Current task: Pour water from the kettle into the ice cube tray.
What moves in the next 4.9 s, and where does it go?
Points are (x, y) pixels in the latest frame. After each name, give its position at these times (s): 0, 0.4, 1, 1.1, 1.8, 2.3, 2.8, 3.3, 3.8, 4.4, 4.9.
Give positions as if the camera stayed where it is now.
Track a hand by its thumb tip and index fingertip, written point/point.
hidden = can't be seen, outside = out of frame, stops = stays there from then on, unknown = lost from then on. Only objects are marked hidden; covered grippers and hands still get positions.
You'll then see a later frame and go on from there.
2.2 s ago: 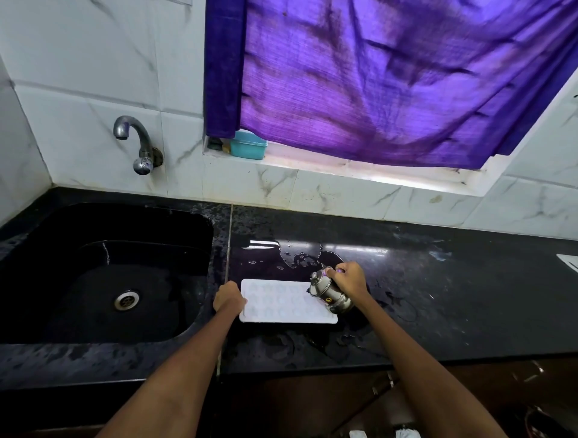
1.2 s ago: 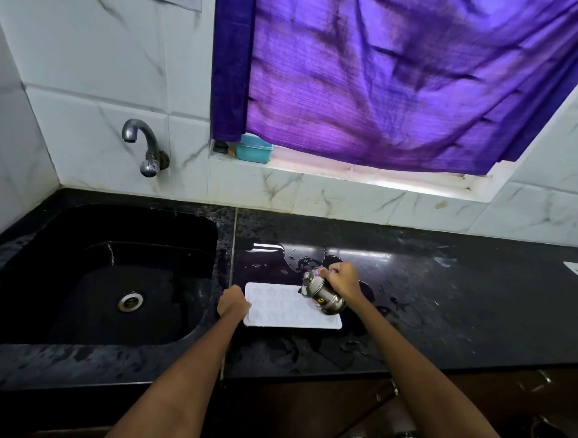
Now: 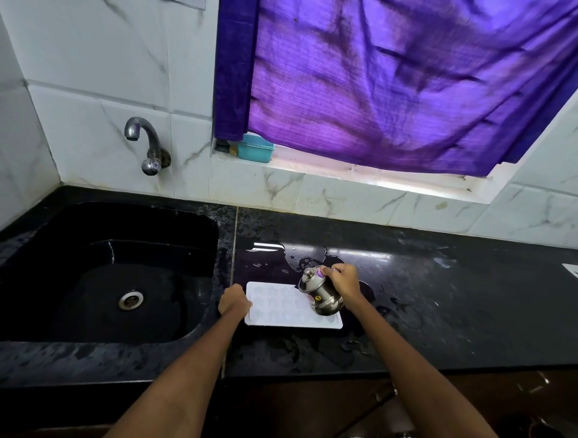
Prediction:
small steel kettle: (322, 292) (310, 290) (307, 295) (307, 295) (299, 287) (291, 294) (291, 294) (296, 294) (291, 301) (293, 303) (305, 304)
right hand: (321, 272)/(336, 279) (307, 269)/(323, 275) (303, 274)/(319, 281) (303, 274)/(320, 280) (297, 265)/(313, 271) (287, 273)/(302, 278) (286, 273)/(300, 279) (291, 273)/(308, 277) (285, 281)/(302, 284) (287, 282)/(304, 286) (301, 281)/(318, 285)

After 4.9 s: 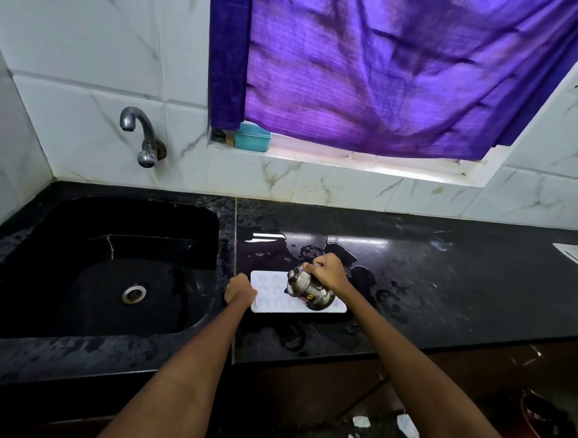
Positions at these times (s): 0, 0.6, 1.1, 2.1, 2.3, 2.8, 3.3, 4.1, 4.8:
small steel kettle: (311, 289) (310, 291) (311, 292) (322, 290) (322, 290) (333, 288) (334, 293) (339, 292) (345, 291)
right hand: (305, 268)/(323, 270) (303, 272)/(321, 276) (306, 273)/(324, 277) (317, 272)/(333, 275) (317, 272)/(333, 276) (335, 270)/(350, 275) (331, 274)/(346, 279) (338, 274)/(354, 280) (348, 278)/(359, 284)

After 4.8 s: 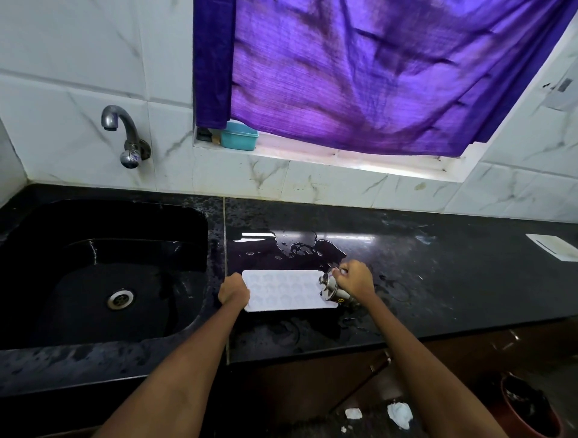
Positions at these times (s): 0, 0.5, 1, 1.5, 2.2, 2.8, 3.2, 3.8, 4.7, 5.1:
small steel kettle: (337, 286) (335, 286) (349, 282) (347, 287) (347, 288) (358, 282) (352, 273) (347, 265) stops
white ice cube tray: (289, 290) (289, 290) (288, 291) (289, 290) (289, 290) (289, 290) (290, 290) (289, 290) (291, 290) (309, 302)
left hand: (244, 290)/(236, 284) (239, 288)/(235, 282) (240, 291)/(235, 284) (241, 289)/(235, 283) (241, 290)/(234, 285) (242, 291)/(234, 286) (245, 292)/(234, 287) (247, 293)/(231, 286) (250, 298)/(243, 299) (266, 312)/(258, 312)
right hand: (339, 274)/(350, 279) (338, 272)/(349, 277) (353, 266)/(366, 272) (348, 273)/(360, 280) (349, 274)/(361, 282) (369, 265)/(373, 276) (366, 265)/(362, 273) (362, 256)/(359, 250) (335, 287)/(332, 285) (355, 299)/(350, 299)

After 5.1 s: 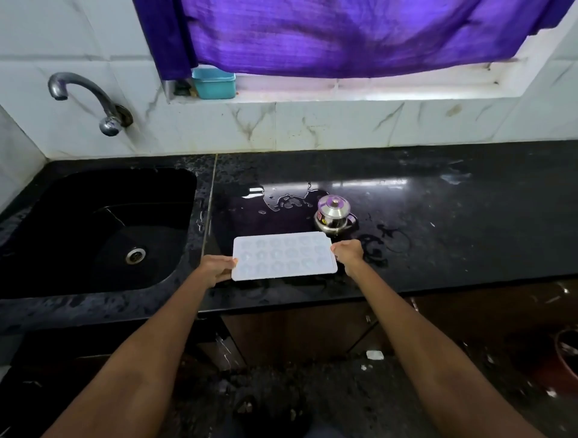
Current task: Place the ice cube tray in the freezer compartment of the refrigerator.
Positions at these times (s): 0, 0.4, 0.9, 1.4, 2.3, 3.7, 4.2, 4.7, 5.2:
white ice cube tray: (284, 256) (320, 282) (378, 404) outside outside hidden hidden hidden hidden
left hand: (236, 267)/(234, 266) (268, 273)/(269, 270) (331, 349)/(333, 342) outside outside unknown
right hand: (335, 252)/(331, 252) (379, 299)/(378, 299) outside outside outside unknown

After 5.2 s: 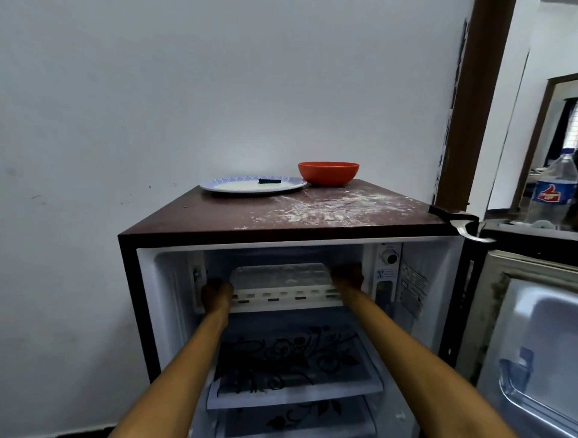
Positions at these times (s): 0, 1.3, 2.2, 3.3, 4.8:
maroon refrigerator door: (533, 370) (533, 370) outside outside (331, 352)
left hand: (222, 290)/(233, 291) outside unknown
right hand: (334, 267)/(340, 270) outside unknown

